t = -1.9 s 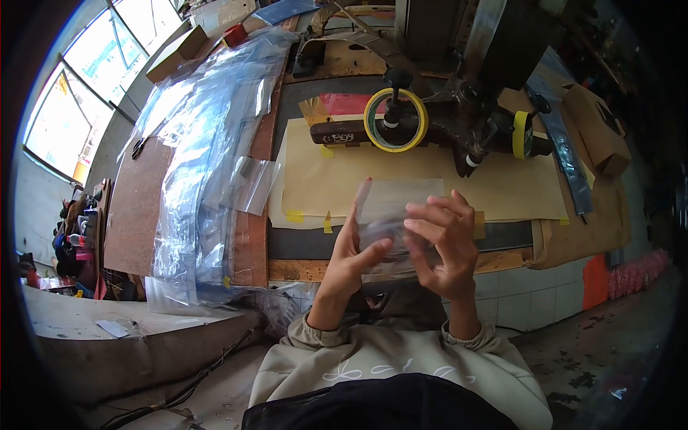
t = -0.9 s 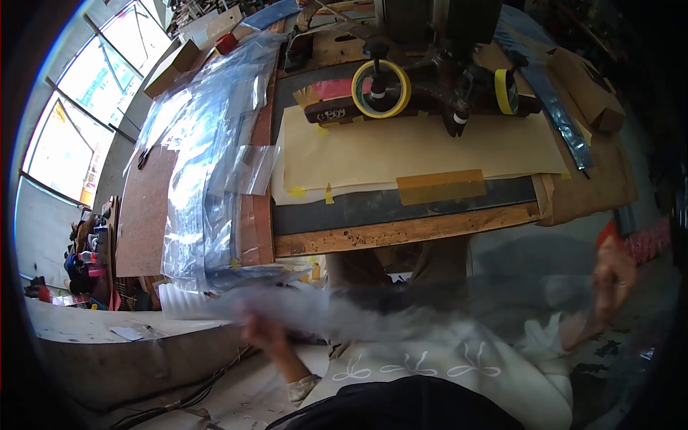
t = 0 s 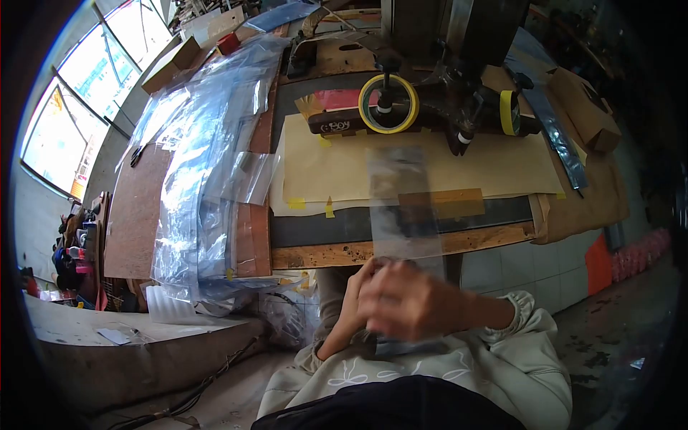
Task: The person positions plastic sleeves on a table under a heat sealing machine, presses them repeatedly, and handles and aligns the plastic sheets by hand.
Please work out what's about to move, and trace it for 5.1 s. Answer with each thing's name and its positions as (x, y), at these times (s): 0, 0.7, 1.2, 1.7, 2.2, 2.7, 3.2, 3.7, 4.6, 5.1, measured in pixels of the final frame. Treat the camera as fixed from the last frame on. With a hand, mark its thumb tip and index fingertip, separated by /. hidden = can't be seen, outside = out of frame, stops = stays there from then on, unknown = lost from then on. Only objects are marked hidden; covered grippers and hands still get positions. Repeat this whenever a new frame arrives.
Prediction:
long clear plastic sleeve: (406, 236) (398, 253) (369, 260) (257, 282) (355, 221) (354, 222) (362, 222) (364, 218) (356, 217) (328, 219)
long clear plastic sleeve: hidden hidden hidden hidden hidden (338, 229) (343, 233) (343, 232) (344, 233) (366, 221)
left hand: (386, 265)/(394, 260) (380, 278)/(384, 256) (341, 286)/(358, 241) (121, 177)/(130, 155) (148, 230)/(134, 241) (496, 248)/(497, 202) (483, 231)/(478, 182) (465, 211)/(458, 197) (442, 201)/(441, 182) (405, 209)/(406, 197)
right hand: (375, 319)/(371, 308) (394, 213)/(405, 176) (422, 204)/(427, 179) (419, 304)/(413, 286) (493, 190)/(497, 177) (501, 232)/(515, 218) (513, 235)/(523, 221) (501, 234)/(511, 216) (497, 226)/(519, 210) (456, 250)/(476, 186)

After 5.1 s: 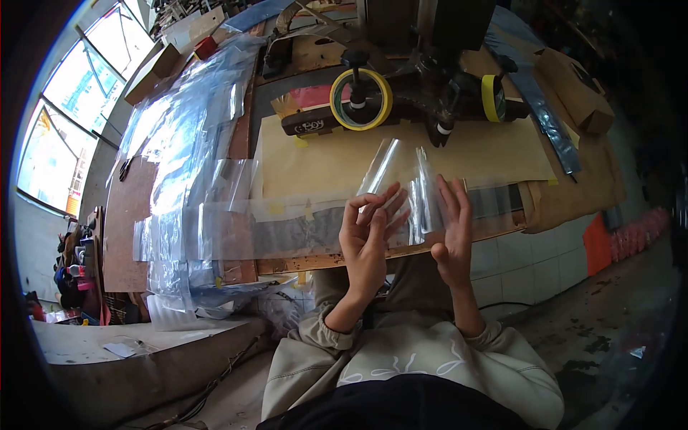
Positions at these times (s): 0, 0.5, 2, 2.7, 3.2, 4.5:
long clear plastic sleeve: (301, 226) (282, 220) (178, 340) (199, 246) (170, 244) (182, 200)
left hand: (380, 210)/(380, 198) (335, 215)/(293, 198) (150, 347)/(118, 313) (246, 357)/(239, 346) (167, 329)/(184, 328) (158, 182)/(153, 185)
right hand: (433, 252)/(457, 180) (433, 246)/(445, 178) (174, 300)/(173, 309) (139, 125)/(134, 135) (148, 89)/(143, 96) (171, 171)/(156, 153)

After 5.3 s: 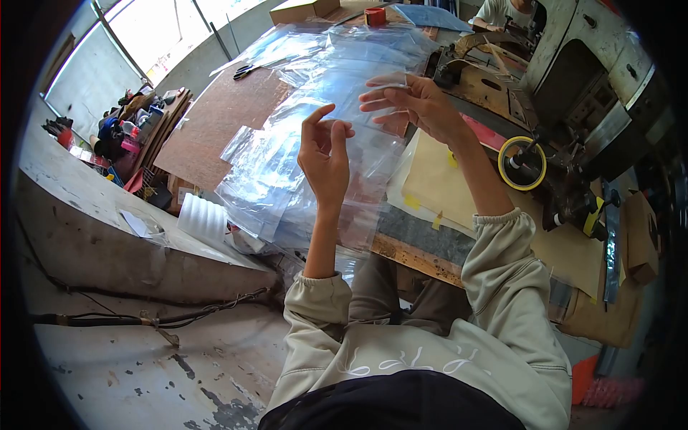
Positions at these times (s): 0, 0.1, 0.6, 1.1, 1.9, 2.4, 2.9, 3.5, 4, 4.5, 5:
long clear plastic sleeve: (363, 145) (363, 145) (356, 149) (347, 158) (334, 161) (303, 176) (302, 172) (297, 203) (301, 209) (325, 184) (325, 200)
left hand: (337, 123)/(332, 107) (334, 120)/(331, 108) (315, 126)/(315, 116) (305, 142)/(309, 131) (270, 168)/(272, 159) (236, 250)/(227, 231) (220, 274)/(217, 264) (190, 343)/(181, 335) (176, 364)/(172, 359) (318, 259)/(309, 249) (313, 349)/(303, 340)
right hand: (389, 91)/(368, 83) (388, 91)/(367, 83) (383, 89)/(360, 73) (371, 81)/(357, 89) (373, 73)/(365, 63) (334, 38)/(328, 26) (342, 36)/(342, 34) (318, 108)/(324, 106) (322, 113)/(323, 99) unknown

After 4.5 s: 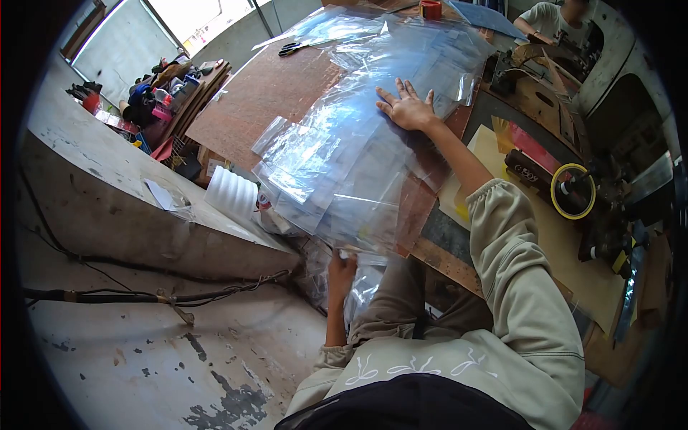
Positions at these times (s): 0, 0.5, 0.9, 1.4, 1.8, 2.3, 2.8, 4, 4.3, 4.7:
long clear plastic sleeve: (371, 177) (361, 189) (364, 193) (365, 197) (361, 196) (367, 193) (363, 187) (328, 121) (307, 174) (350, 167)
left hand: (354, 255)/(345, 242) (327, 339)/(318, 328) (345, 271)/(334, 252) (355, 272)/(348, 275) (320, 320)/(309, 314) (363, 289)/(361, 283) (284, 328)/(280, 325) (248, 146)/(236, 129) (273, 101)/(257, 82) (274, 93)/(299, 57)

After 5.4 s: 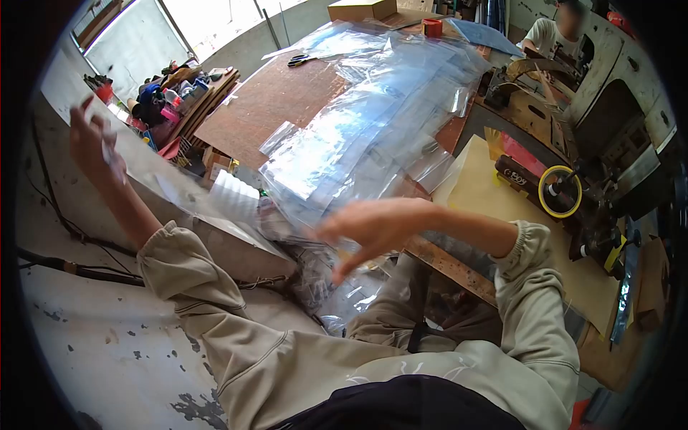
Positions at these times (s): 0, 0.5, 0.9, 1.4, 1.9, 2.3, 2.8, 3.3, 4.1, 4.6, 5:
long clear plastic sleeve: (215, 204) (312, 116) (379, 90) (379, 115) (379, 115) (379, 115) (379, 115) (379, 115) (379, 115) hidden hidden
long clear plastic sleeve: (457, 253) (457, 253) (457, 253) (457, 253) (478, 263) (492, 284) (506, 291) (508, 306) (317, 74) (370, 105) (393, 102)
left hand: (79, 108)/(97, 94) (289, 160)/(255, 113) (351, 97)/(357, 78) (353, 100)/(350, 81) (335, 192)/(338, 163) (434, 252)/(438, 219) (425, 268)/(434, 234) (411, 263)/(421, 253) (136, 190)/(129, 181) (297, 189)/(303, 177) (381, 216)/(383, 201)
right hand: (335, 277)/(314, 224) (334, 29)/(319, 25) (435, 12)/(440, 16) (477, 149)/(474, 128) (513, 333)/(529, 300) (534, 332)/(540, 318) (609, 377)/(618, 366) (621, 384)/(628, 380) outside (484, 81)/(473, 62) (505, 298)/(490, 269)

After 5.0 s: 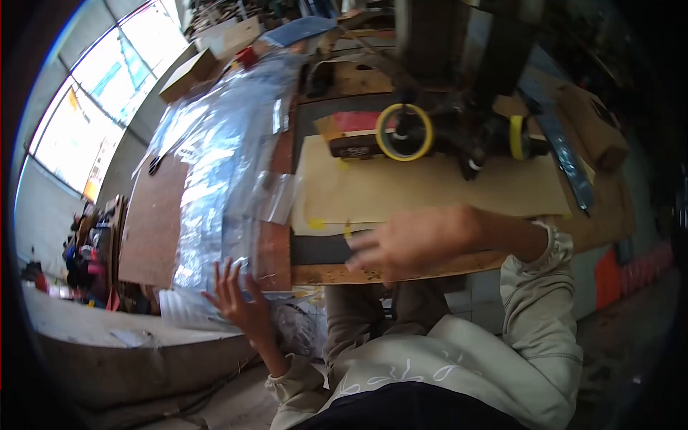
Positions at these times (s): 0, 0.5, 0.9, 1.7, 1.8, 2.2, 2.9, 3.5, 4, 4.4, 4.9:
long clear plastic sleeve: hidden (550, 118) (547, 113) (557, 133) (557, 132) (560, 89) (571, 94) (568, 194) (570, 198) (560, 196) (565, 212)
left hand: (248, 275)/(241, 263) (343, 229)/(334, 219) (337, 228)/(330, 221) (338, 230)/(333, 224) (338, 230)/(333, 224) (338, 231)/(333, 226) (340, 234)/(335, 228) (568, 181)/(558, 173) (573, 212)/(581, 191) (548, 242)/(574, 216) (572, 226)/(577, 219)
right hand: (390, 282)/(357, 264) (564, 181)/(578, 167) (569, 178)/(582, 169) (585, 167)/(590, 160) (586, 165)/(589, 159) (594, 61)/(599, 59) unknown

